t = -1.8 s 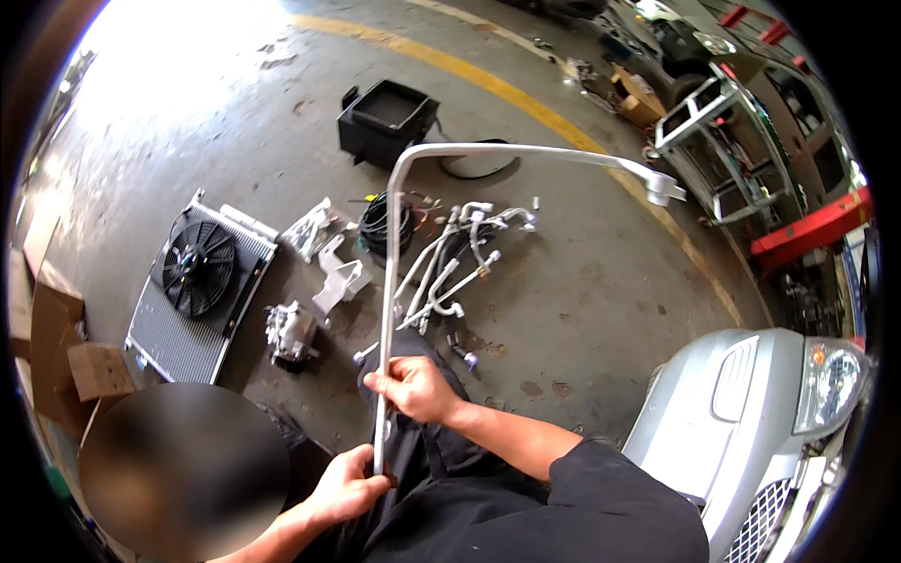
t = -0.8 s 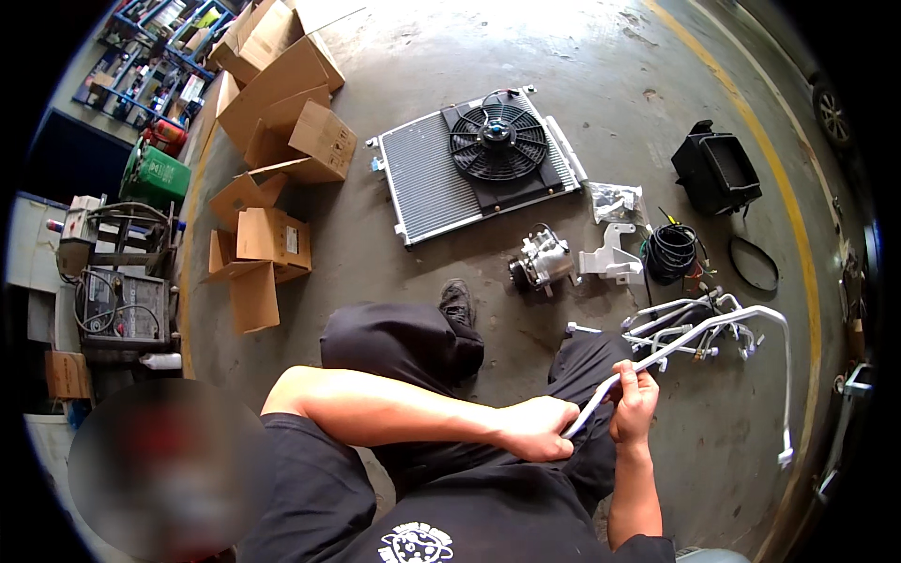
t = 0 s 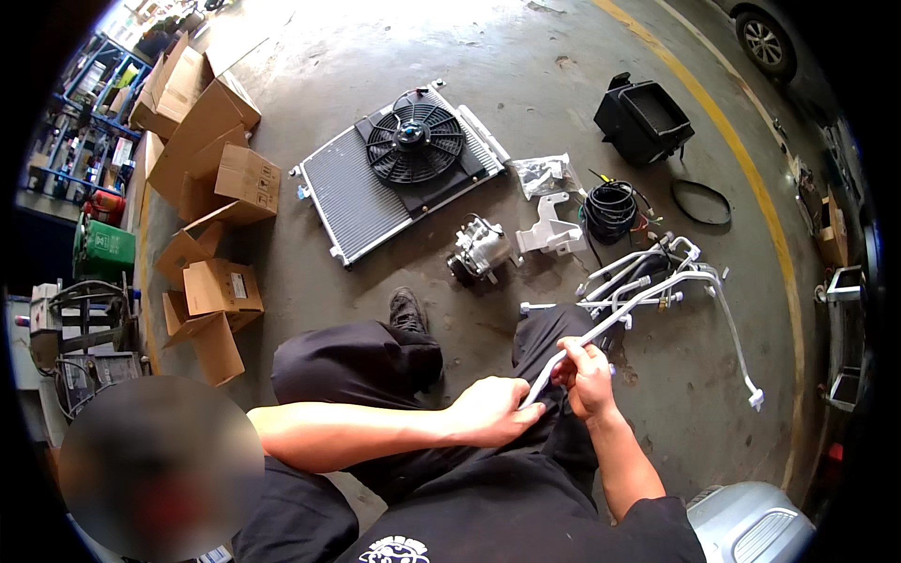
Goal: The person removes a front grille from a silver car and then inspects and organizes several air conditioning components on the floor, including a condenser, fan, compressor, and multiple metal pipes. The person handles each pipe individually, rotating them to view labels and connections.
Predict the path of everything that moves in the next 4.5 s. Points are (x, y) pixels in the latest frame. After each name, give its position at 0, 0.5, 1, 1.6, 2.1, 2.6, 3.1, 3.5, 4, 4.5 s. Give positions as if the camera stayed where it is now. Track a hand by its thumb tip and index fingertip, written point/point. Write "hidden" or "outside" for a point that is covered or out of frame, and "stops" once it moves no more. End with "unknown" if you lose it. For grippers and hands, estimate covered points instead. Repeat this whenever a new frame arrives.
L-shaped aluminum pipe with thin end: (679, 277) (676, 298) (683, 331) (658, 341) (656, 342) (639, 341) stops
condenser with black fan: (397, 172) (397, 172) (397, 172) (397, 172) (397, 172) (397, 172) (391, 181) (400, 180) (411, 190) (398, 209)
left hand: (541, 409)/(517, 406) (542, 414)/(515, 409) (538, 414)/(541, 394) (527, 456)/(542, 431) (287, 232)/(296, 230) (316, 238)/(321, 243) (326, 218)/(337, 212) (324, 212)/(336, 207) (326, 215)/(333, 218) (313, 226)/(321, 226)
right hand: (570, 341)/(562, 343) (580, 337)/(573, 336) (642, 341)/(636, 337) (621, 367)/(616, 369) (618, 361)/(615, 371) (644, 266)/(644, 263) (505, 130)/(517, 137) (501, 124)/(501, 137) (503, 129)/(502, 141) (495, 138)/(508, 136)

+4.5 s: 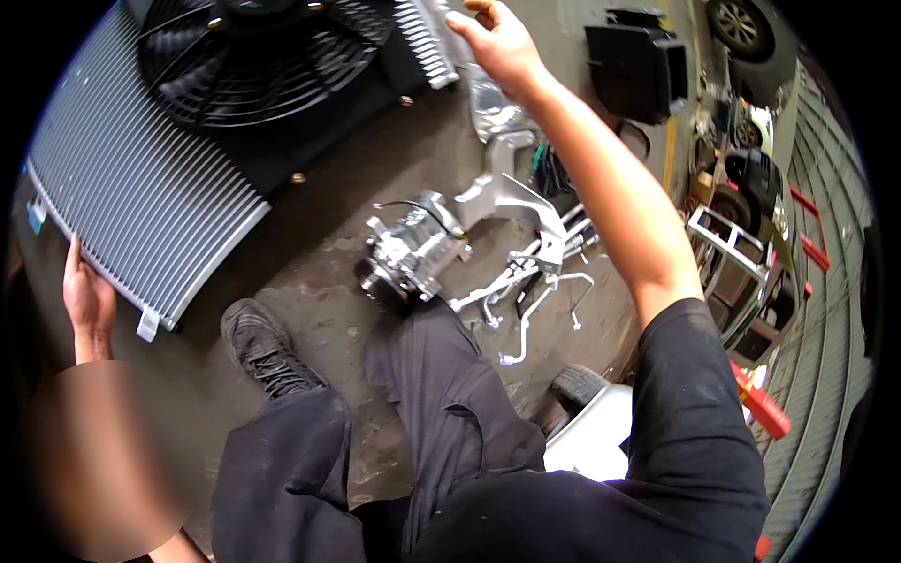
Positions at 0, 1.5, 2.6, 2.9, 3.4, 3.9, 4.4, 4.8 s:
L-shaped aluminum pipe with thin end: (549, 286) (566, 236) (521, 89) stops
condenser with black fan: (204, 120) (202, 79) stops
long curved aluminum pipe with label: hidden hidden (552, 220) (588, 239) (652, 270) (432, 315) (447, 349) (419, 363)
left hand: (77, 242)/(88, 221) (359, 295)/(358, 291) (312, 307)/(314, 306) (340, 308)/(340, 307) (389, 317)/(382, 305) (436, 373)/(451, 332) (444, 371)/(457, 351) (425, 382)/(435, 364)
right hand: (463, 20)/(473, 14) (542, 273)/(535, 260) (528, 217)/(522, 220) (565, 241)/(558, 240) (569, 330)/(567, 320) (456, 434)/(446, 421) (452, 450)/(441, 434) (440, 452)/(428, 448)

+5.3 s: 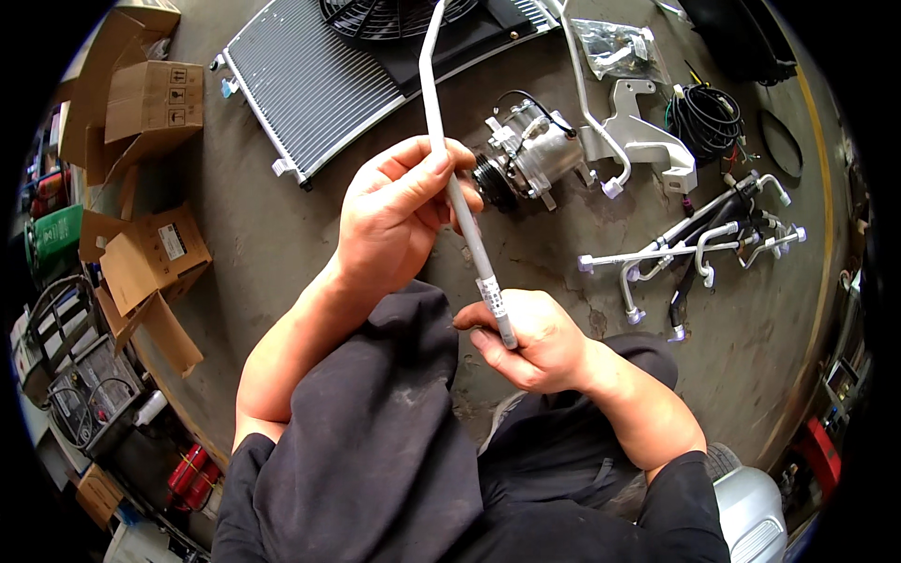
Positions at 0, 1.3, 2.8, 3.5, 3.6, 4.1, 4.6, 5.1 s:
long curved aluminum pipe with label: (439, 144) (440, 142) (494, 97) (460, 93) (467, 105) (492, 129) (514, 135) (502, 144)
left hand: (431, 154)/(464, 157) (443, 161)/(463, 159) (490, 295)/(513, 224) (499, 266)/(508, 191) (502, 264)/(512, 190) (515, 268)/(533, 192) (527, 278)/(545, 200) (517, 259)/(536, 188)
right hand: (478, 340)/(466, 323) (471, 334)/(462, 317) (440, 311)/(437, 259) (454, 305)/(458, 293) (458, 305)/(462, 293) (464, 312)/(463, 301) (470, 308)/(464, 305) (503, 297)/(490, 274)

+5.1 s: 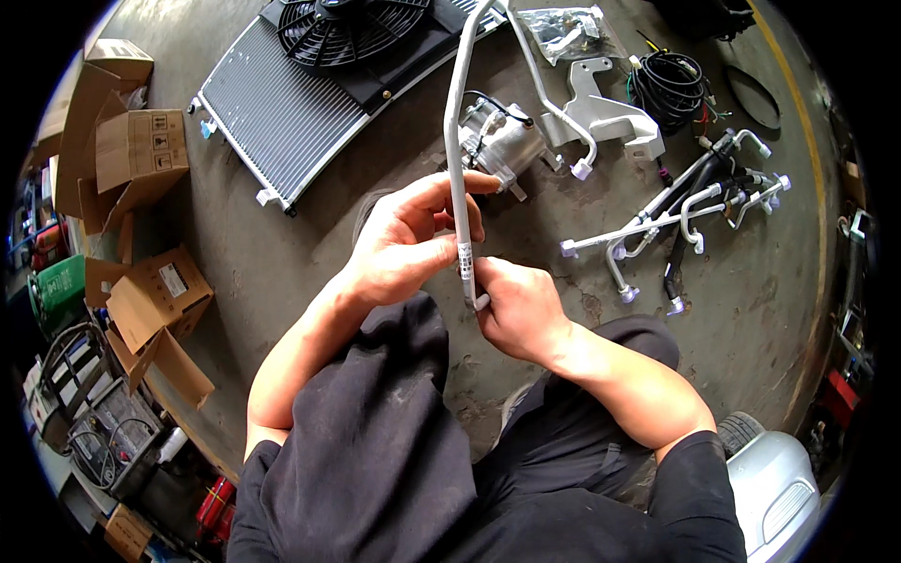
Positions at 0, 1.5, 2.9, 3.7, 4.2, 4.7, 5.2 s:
long curved aluminum pipe with label: (453, 144) (415, 146) (593, 192) (552, 175) (632, 197) stops
bent aluminum pipe with pressure switch: (759, 196) (759, 196) (759, 196) (759, 196) (759, 196) (731, 193) (729, 169)
left hand: (475, 249)/(489, 180) (428, 174)/(448, 160) (526, 254)/(528, 243) (504, 236)/(499, 227) (714, 229)/(731, 220) (761, 170)/(744, 162) (696, 111)/(701, 129)
right hand: (482, 290)/(466, 270) (505, 272)/(499, 242) (688, 310)/(697, 316) (678, 303)/(690, 316) stops

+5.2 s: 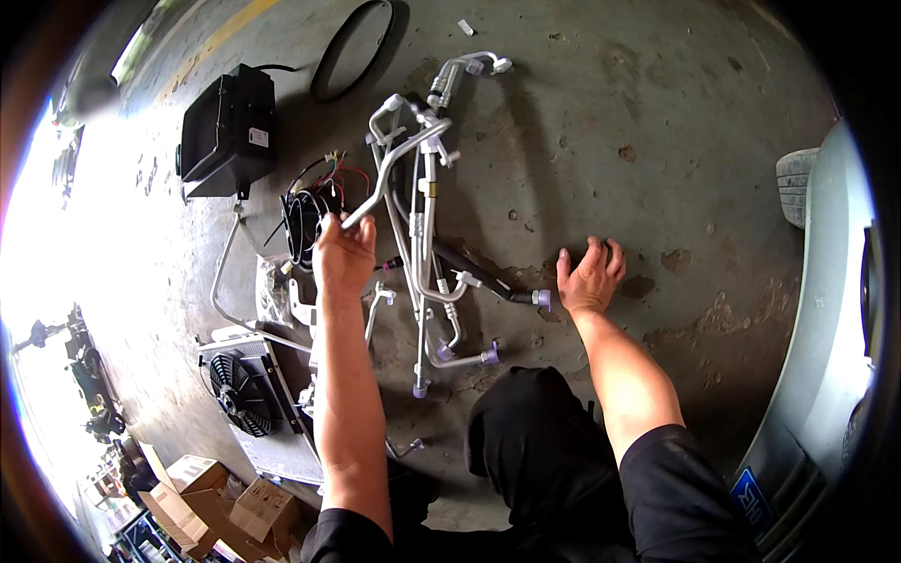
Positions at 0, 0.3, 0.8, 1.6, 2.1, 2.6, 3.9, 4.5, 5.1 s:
bent aluminum pipe with pressure switch: (415, 141) (429, 139) (516, 127) (466, 211) (480, 209) (485, 205) (555, 271) (520, 213) (516, 193)
left hand: (325, 215)/(342, 216) (346, 216)/(360, 216) (306, 325)/(337, 323) (357, 406)/(373, 386) (371, 411)/(385, 391) (355, 410)/(383, 397) (354, 368)/(389, 368) (372, 351)/(407, 365) (377, 352)/(405, 372)

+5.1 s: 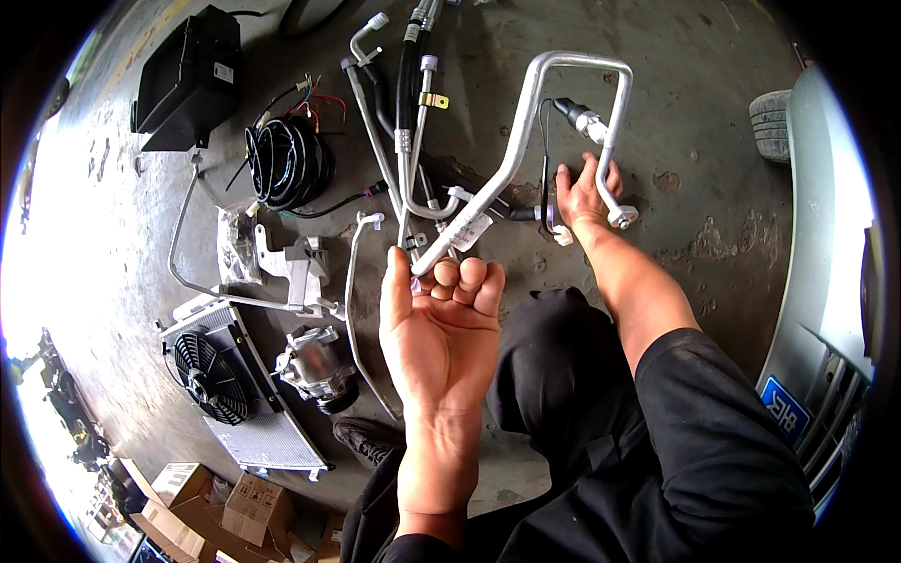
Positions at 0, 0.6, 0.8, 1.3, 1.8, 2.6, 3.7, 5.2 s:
bent aluminum pipe with pressure switch: (543, 62) (523, 46) (575, 46) (631, 28) (555, 11) (475, 13) (384, 89) (204, 399)
left hand: (382, 259)/(427, 272) (395, 256)/(433, 268) (425, 269)/(462, 280) (540, 310)/(517, 292) (529, 300)/(517, 284) (523, 265)/(513, 253) (482, 251)/(466, 240) (339, 487)/(321, 485)
right hand: (563, 169)/(588, 155) (563, 169)/(586, 155) (562, 172)/(587, 155) (563, 171)/(586, 156) (563, 171)/(586, 156) (568, 170)/(592, 155) (569, 168)/(592, 155) (574, 145)/(599, 131)

